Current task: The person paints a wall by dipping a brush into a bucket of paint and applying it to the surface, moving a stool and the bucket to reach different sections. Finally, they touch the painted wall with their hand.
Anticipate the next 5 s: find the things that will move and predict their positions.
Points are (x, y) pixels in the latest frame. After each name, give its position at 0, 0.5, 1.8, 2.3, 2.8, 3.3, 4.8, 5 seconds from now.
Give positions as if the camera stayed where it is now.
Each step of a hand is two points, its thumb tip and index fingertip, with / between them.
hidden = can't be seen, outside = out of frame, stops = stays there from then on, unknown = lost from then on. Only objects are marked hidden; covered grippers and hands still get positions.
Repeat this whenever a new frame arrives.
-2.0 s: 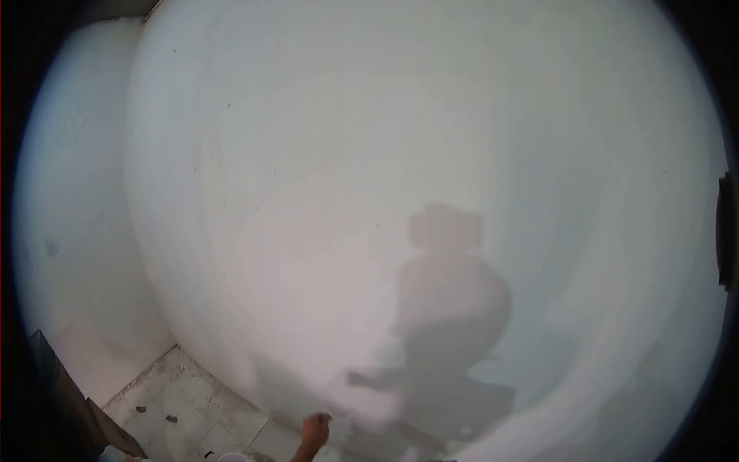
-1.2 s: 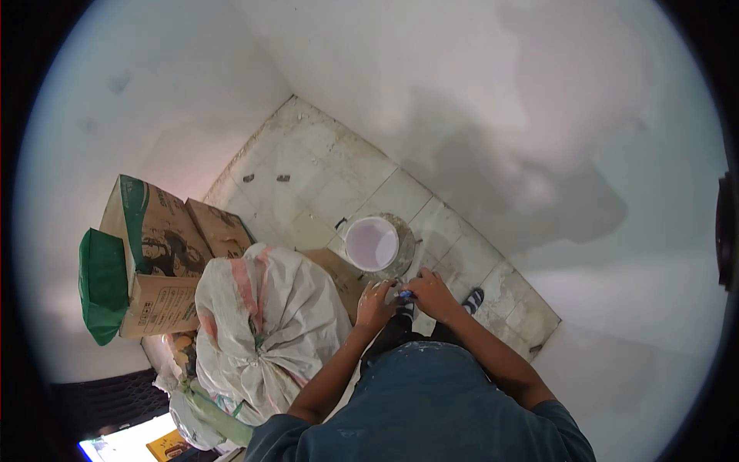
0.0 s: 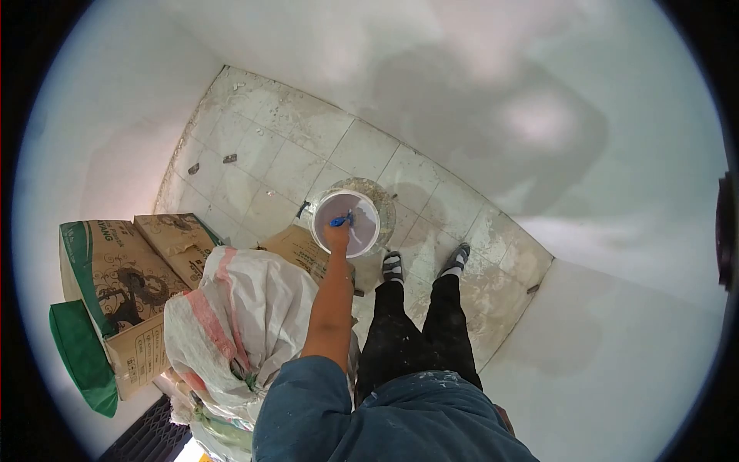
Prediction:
blue-handled paintbrush: (344, 219) (335, 219) (337, 224) (308, 237) (266, 158) hidden hidden hidden
left hand: (346, 221)/(340, 218) (332, 221)/(329, 216) (321, 227)/(325, 224) (289, 241)/(302, 232) (267, 170)/(280, 113) unknown
right hand: (486, 415)/(482, 408) (491, 405)/(487, 397) (486, 430)/(482, 426) (484, 398)/(479, 393) (637, 288)/(642, 280) unknown

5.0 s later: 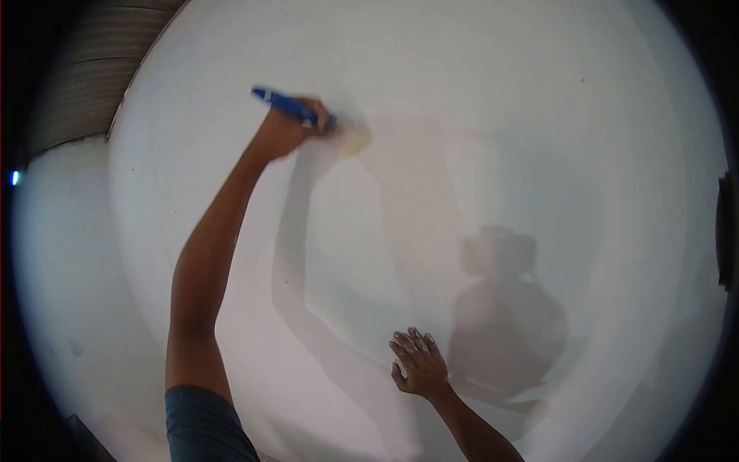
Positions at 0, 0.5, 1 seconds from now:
blue-handled paintbrush: (316, 119) (354, 154) (360, 107)
left hand: (330, 130)/(315, 124) (363, 162)/(354, 157) (365, 112)/(363, 109)

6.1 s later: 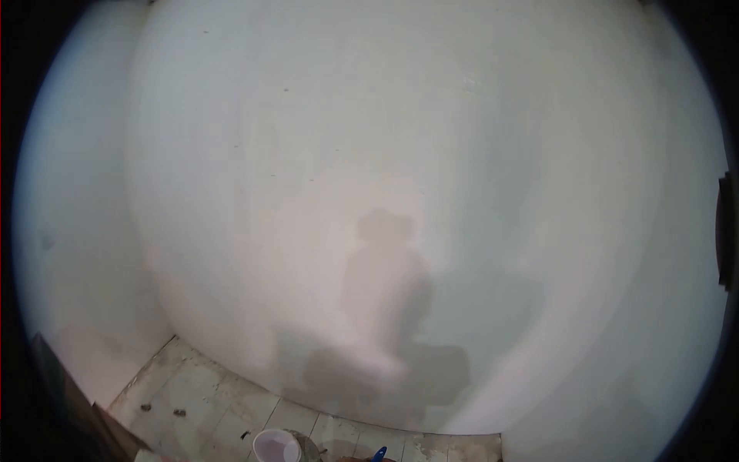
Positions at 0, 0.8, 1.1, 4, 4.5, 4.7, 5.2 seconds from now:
blue-handled paintbrush: hidden outside (447, 460) (297, 385) hidden hidden hidden
paint bucket: (278, 447) (278, 447) (278, 447) outside hidden hidden hidden

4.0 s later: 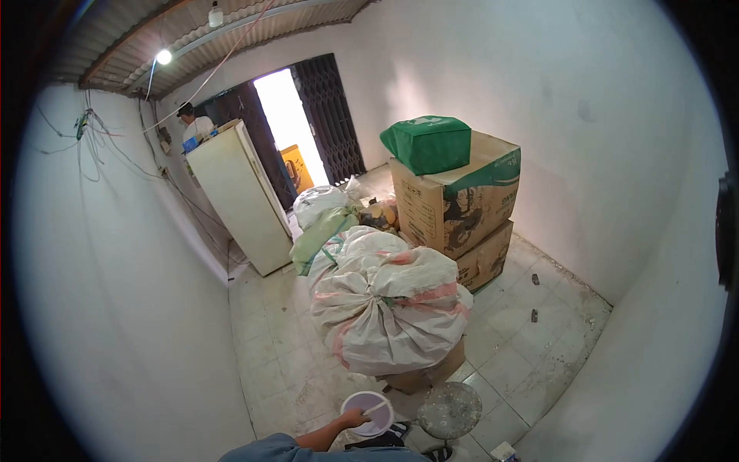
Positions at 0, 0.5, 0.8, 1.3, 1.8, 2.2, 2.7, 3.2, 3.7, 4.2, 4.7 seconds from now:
blue-handled paintbrush: (505, 453) hidden hidden hidden hidden (545, 412) (559, 405) (563, 403) (564, 384) (566, 332) (572, 312)
paint bucket: (367, 415) hidden hidden hidden hidden hidden (416, 417) (431, 413) (427, 405) (444, 371) (443, 380)

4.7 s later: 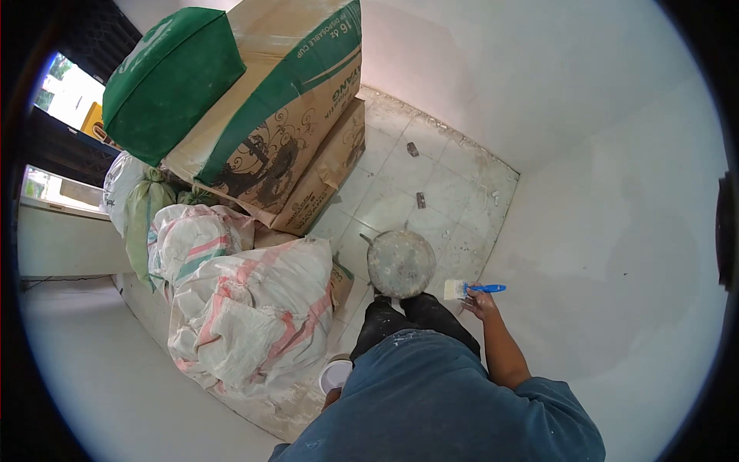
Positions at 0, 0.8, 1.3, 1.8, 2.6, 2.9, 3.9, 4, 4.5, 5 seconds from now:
blue-handled paintbrush: (473, 289) (516, 218) (523, 205) (525, 206) (491, 286) (446, 325) (449, 327) (452, 330) (488, 251) (450, 216)
paint bucket: (337, 374) (367, 338) (389, 283) (377, 219) (401, 129) (404, 134) (397, 144) stops
left hand: (338, 390)/(335, 392) (374, 354)/(370, 358) (378, 295)/(378, 299) (364, 211)/(365, 220) (402, 120)/(398, 121) (411, 122)/(407, 122) (344, 180)/(339, 174) (339, 189)/(335, 186) (344, 192)/(343, 190) (432, 223)/(440, 210)
right hand: (467, 290)/(469, 286) (510, 217)/(511, 215) (519, 204)/(520, 203) (520, 207)/(521, 205) (484, 283)/(487, 282) (439, 319)/(444, 318) (437, 321)/(442, 320) (439, 324)/(444, 323) (478, 243)/(478, 243) (448, 225)/(452, 220)

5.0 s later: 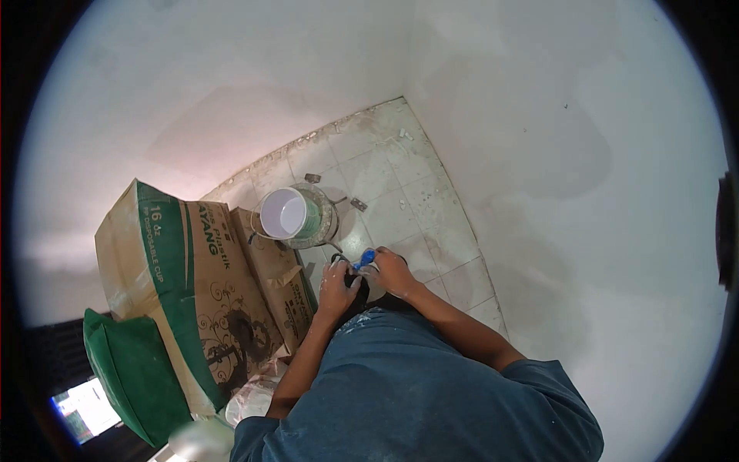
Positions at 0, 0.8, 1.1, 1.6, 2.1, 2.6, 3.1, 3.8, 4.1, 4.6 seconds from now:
blue-handled paintbrush: (364, 260) (262, 224) (263, 215) (274, 211) (280, 209) (271, 208) (279, 209) (256, 217) (256, 220) (264, 217)
left hand: (358, 281)/(351, 266) (262, 218)/(265, 221) (261, 213)/(264, 213) (271, 209)/(273, 213) (278, 210)/(278, 210) (265, 207)/(268, 212) (279, 210)/(278, 214) (235, 219)/(245, 220) (239, 217)/(246, 216) (268, 216)/(267, 214)
right hand: (369, 269)/(368, 261) (412, 332)/(419, 322) (395, 385)/(401, 380) (396, 396)/(398, 389) (395, 397)/(397, 390) (390, 388)/(390, 380) (390, 369)/(391, 362) (387, 350)/(386, 344) (418, 332)/(417, 328) (449, 307)/(448, 304)

